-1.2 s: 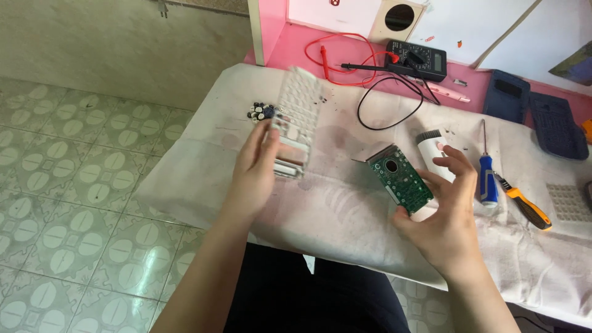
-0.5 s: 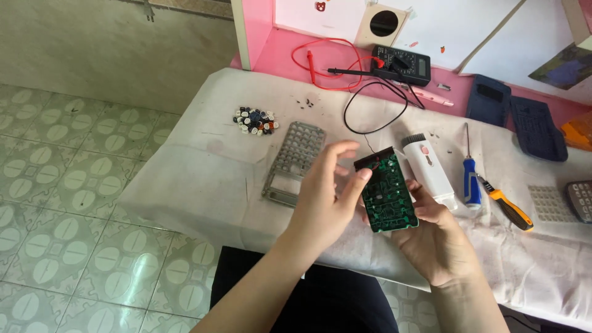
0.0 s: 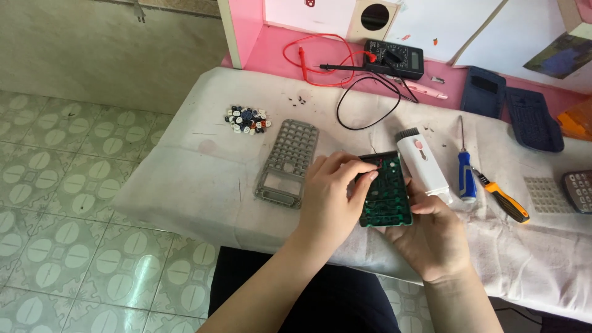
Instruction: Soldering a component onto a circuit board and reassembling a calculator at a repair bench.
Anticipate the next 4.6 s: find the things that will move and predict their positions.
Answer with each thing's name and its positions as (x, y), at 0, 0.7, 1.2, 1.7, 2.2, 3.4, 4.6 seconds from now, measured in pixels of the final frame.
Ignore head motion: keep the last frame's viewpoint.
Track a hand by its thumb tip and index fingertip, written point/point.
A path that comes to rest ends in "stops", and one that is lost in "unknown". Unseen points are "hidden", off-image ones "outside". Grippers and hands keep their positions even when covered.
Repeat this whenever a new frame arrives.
green circuit board with wires: (386, 191) (373, 198) (442, 83) outside outside outside outside
left hand: (373, 172)/(373, 169) (369, 163)/(363, 165) (456, 34)/(462, 14) outside outside outside outside
right hand: (409, 206)/(398, 180) (381, 174)/(378, 166) (452, 48)/(438, 56) outside outside outside outside

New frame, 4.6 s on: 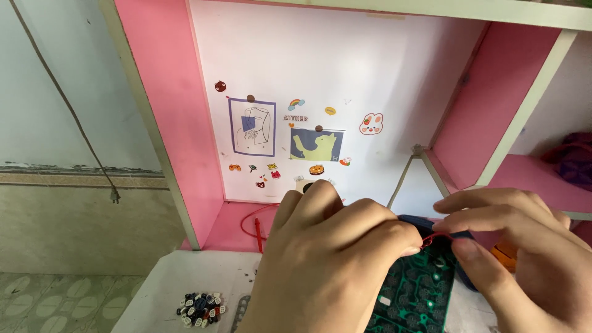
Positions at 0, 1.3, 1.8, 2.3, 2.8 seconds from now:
left hand: (394, 245)/(407, 248) (380, 250)/(405, 233) (395, 239)/(412, 250) (396, 231)/(398, 240) (398, 226)/(398, 238)
right hand: (461, 239)/(436, 234) (460, 251)/(435, 253) (474, 256)/(440, 244) (425, 292)/(434, 256) (435, 250)/(435, 232)

